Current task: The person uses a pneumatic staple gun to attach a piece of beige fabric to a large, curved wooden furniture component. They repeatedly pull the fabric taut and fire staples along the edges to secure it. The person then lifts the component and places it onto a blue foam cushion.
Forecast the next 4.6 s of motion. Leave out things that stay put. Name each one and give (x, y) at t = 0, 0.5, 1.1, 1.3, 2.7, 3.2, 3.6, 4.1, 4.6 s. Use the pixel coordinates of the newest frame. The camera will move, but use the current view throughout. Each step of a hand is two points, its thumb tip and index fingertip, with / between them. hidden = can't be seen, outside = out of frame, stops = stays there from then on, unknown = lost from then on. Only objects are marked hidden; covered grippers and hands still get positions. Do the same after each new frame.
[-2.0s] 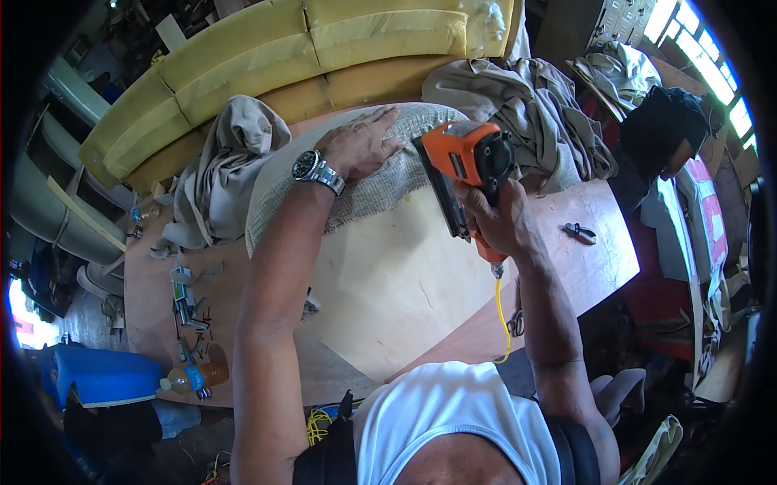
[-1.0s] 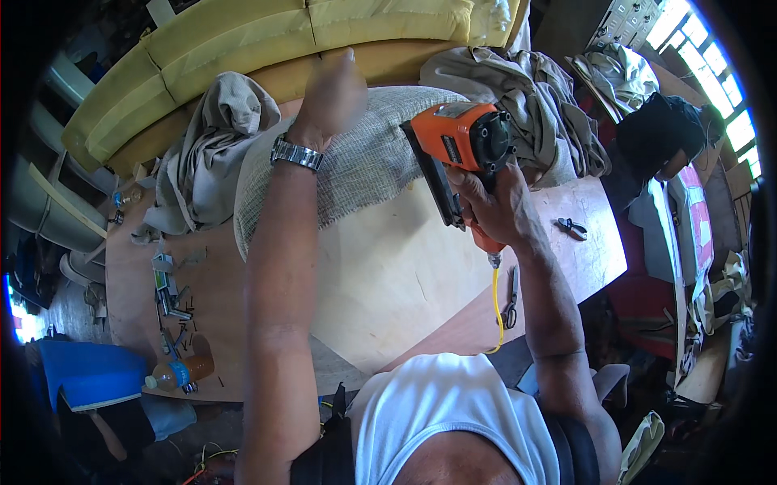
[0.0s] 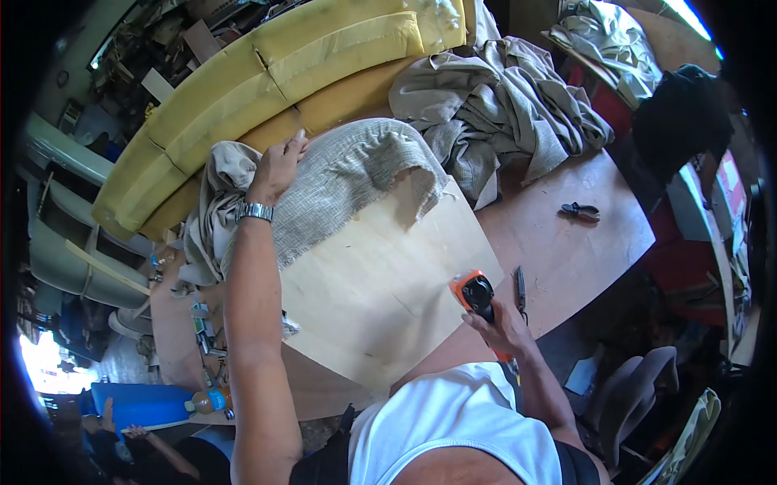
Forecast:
orange pneumatic staple gun: (476, 301) (523, 241) (430, 126) (416, 130) (418, 132) (529, 259) (556, 285) (544, 260) (544, 260)
plywood seat panel with beige fabric cover: (370, 249) (371, 243) (354, 243) (352, 245) (352, 245) (370, 245) (374, 255) (374, 255) (350, 283)
left hand: (299, 129)/(302, 143) (383, 145)/(348, 128) (402, 172)/(336, 132) (398, 172)/(339, 132) (397, 173)/(342, 132) (388, 173)/(337, 135) (190, 233)/(204, 234) (187, 288)/(231, 262) (156, 315)/(190, 254)
right hand: (464, 321)/(477, 314) (519, 267)/(511, 274) (435, 141)/(441, 172) (427, 144)/(435, 171) (428, 141)/(440, 168) (524, 271)/(524, 279) (551, 308)/(561, 288) (489, 250)/(487, 238) (346, 229)/(308, 202)

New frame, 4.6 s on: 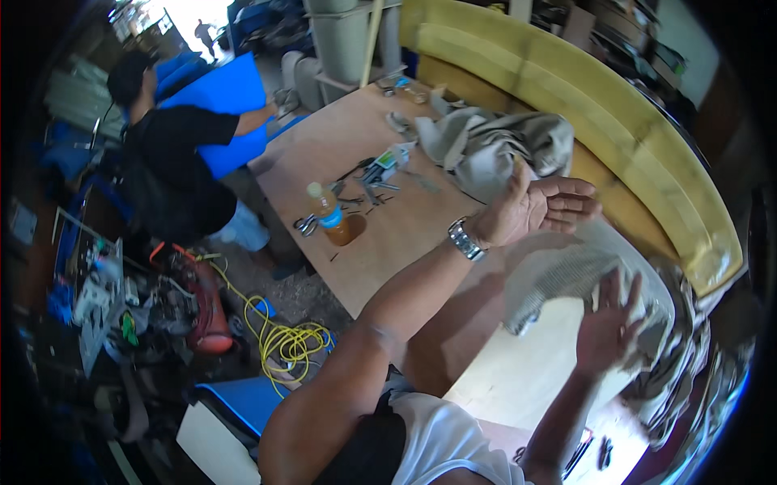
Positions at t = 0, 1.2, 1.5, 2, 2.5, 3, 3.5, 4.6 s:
orange pneumatic staple gun: (580, 449) (580, 449) (580, 449) (580, 449) (580, 449) (580, 449) (580, 449) (598, 414)
plywood seat panel with beige fabric cover: (565, 333) (582, 288) (590, 281) (577, 292) (564, 311) (608, 305) (592, 351) (583, 339)
left hand: (510, 159)/(583, 192) (563, 267)/(585, 249) (561, 269)/(580, 253) (541, 196)/(546, 204) (533, 186)/(531, 192) (570, 240)/(577, 232) (565, 259)/(574, 226) (565, 284)/(588, 242)
right hand: (636, 332)/(629, 282) (574, 297)/(574, 281) (542, 323)/(547, 304) (525, 359)/(522, 349) (574, 342)/(573, 329) (548, 319)/(557, 284) (556, 310)/(545, 314) (565, 432)/(572, 427)

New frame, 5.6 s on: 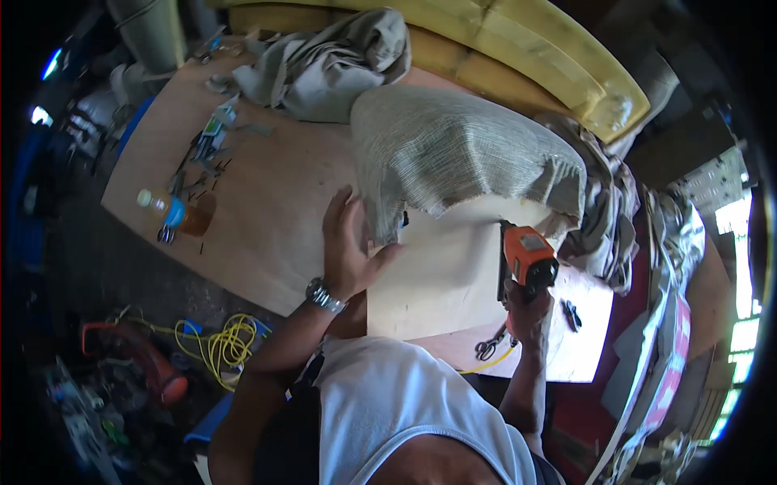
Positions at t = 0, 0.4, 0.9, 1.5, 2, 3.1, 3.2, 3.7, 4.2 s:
orange pneumatic staple gun: (526, 261) (526, 267) (516, 269) (516, 272) (448, 241) (480, 214) (491, 230) (488, 258) (457, 258)
plywood seat panel with beige fabric cover: (459, 209) (457, 205) (473, 209) (466, 200) (446, 196) (444, 202) (444, 203) (454, 201) (449, 194)
left hand: (397, 235)/(356, 181) (340, 118)/(356, 113) (372, 126)/(379, 111) (411, 168)/(402, 121) (423, 189)/(418, 128) (402, 186)/(392, 125) (367, 152)/(371, 122) (383, 171)/(386, 133) (418, 199)/(390, 144)
right hand: (504, 284)/(511, 282) (511, 292)/(516, 293) (501, 300)/(507, 297) (500, 307)/(507, 300) (448, 286)/(468, 228) (460, 257)/(479, 235) (471, 265)/(490, 249) (470, 291)/(485, 277) (467, 297)/(486, 233)

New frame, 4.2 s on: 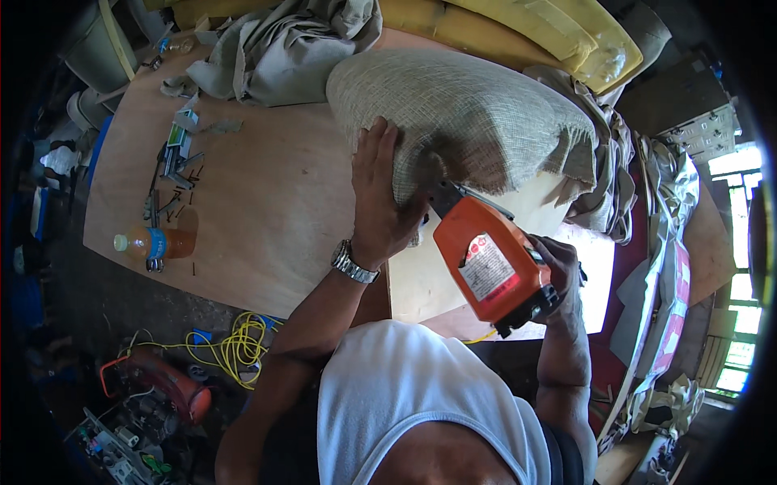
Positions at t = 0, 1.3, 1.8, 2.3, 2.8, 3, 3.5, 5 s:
orange pneumatic staple gun: (488, 261) (499, 268) (478, 268) (523, 264) (530, 188) (519, 182) (505, 254) (547, 249)
plywood seat panel with beige fabric cover: (461, 176) (468, 177) (480, 186) (503, 195) (485, 183) (483, 185) (482, 188) (493, 198)
left hand: (430, 188)/(393, 130) (390, 32)/(398, 50) (456, 72)/(459, 70) (487, 142)/(496, 79) (474, 175)/(520, 104) (475, 168)/(513, 102) (422, 76)/(430, 69) (458, 170)/(464, 195)
right hand: (498, 297)/(513, 227) (485, 294)/(498, 278) (474, 301)/(488, 270) (506, 288)/(502, 274) (514, 223)/(513, 215) (503, 222)/(507, 214) (494, 275)/(494, 274) (542, 274)/(540, 267)

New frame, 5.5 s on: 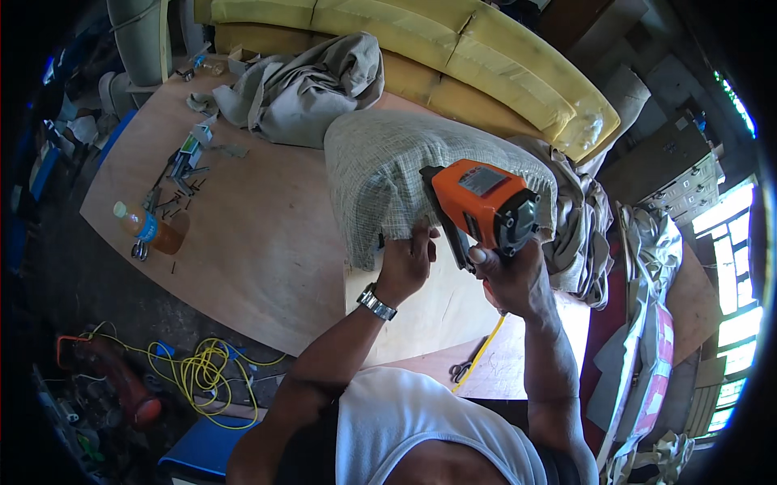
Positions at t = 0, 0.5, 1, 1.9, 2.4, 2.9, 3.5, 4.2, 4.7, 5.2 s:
orange pneumatic staple gun: (478, 212) (493, 274) (458, 291) (456, 226) (443, 224) (456, 306) (443, 305) (491, 234) (478, 223) (472, 213)
left hand: (424, 220)/(432, 234) (396, 282)/(415, 286) (373, 122)/(381, 120) (404, 193)/(407, 133) (398, 221)/(407, 143) (385, 108)/(382, 117) (423, 130)/(426, 126) (435, 180)/(453, 145) (434, 197)/(449, 140) (425, 198)/(444, 135)
right hand: (467, 252)/(478, 238) (482, 302)/(489, 299) (447, 326)/(457, 307) (433, 264)/(448, 252) (419, 268)/(439, 251) (436, 331)/(449, 331) (426, 325)/(432, 326) (468, 264)/(474, 258) (455, 247)/(463, 245) (453, 239)/(460, 240)

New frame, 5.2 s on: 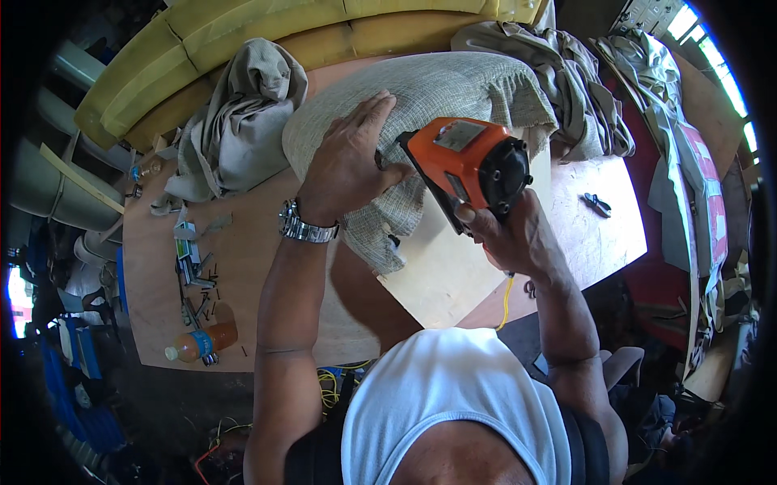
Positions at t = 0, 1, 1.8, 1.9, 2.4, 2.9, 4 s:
orange pneumatic staple gun: (464, 167) (523, 245) (503, 260) (501, 261) (531, 246) (585, 254) (614, 252)
strip of metal staples: hidden (203, 267) (204, 248) (204, 245) hidden hidden (611, 246)
left hand: (409, 171)/(386, 96) (225, 258)/(212, 262) (199, 243)/(190, 242) (190, 240)/(183, 237) (493, 279)/(476, 243) (540, 267)/(525, 253) (592, 238)/(589, 216)
right hand: (459, 211)/(467, 197) (522, 265)/(528, 270) (495, 283)/(500, 282) (495, 282)/(499, 283) (526, 275)/(521, 282) (588, 272)/(567, 269) (635, 275)/(593, 251)

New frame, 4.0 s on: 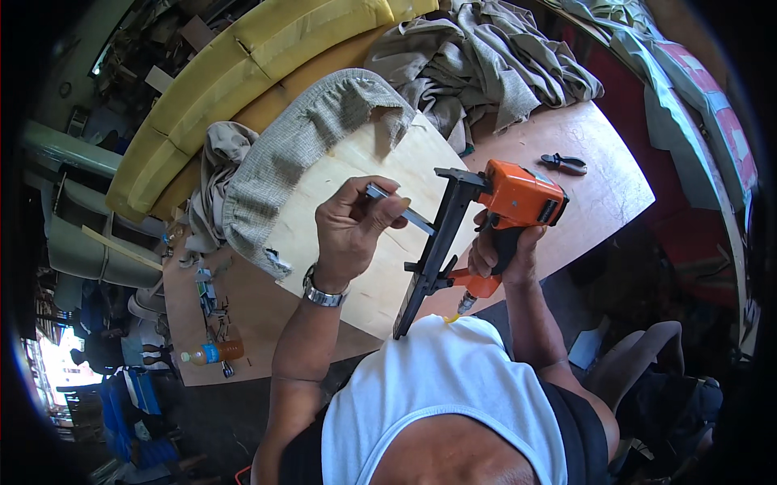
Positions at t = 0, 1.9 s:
orange pneumatic staple gun: (504, 212) (383, 236)
plywood seat panel with beige fabric cover: (346, 200) (380, 194)
left hand: (403, 207)/(396, 184) (243, 165)/(252, 166)
right hand: (548, 234)/(477, 219) (373, 267)/(397, 270)

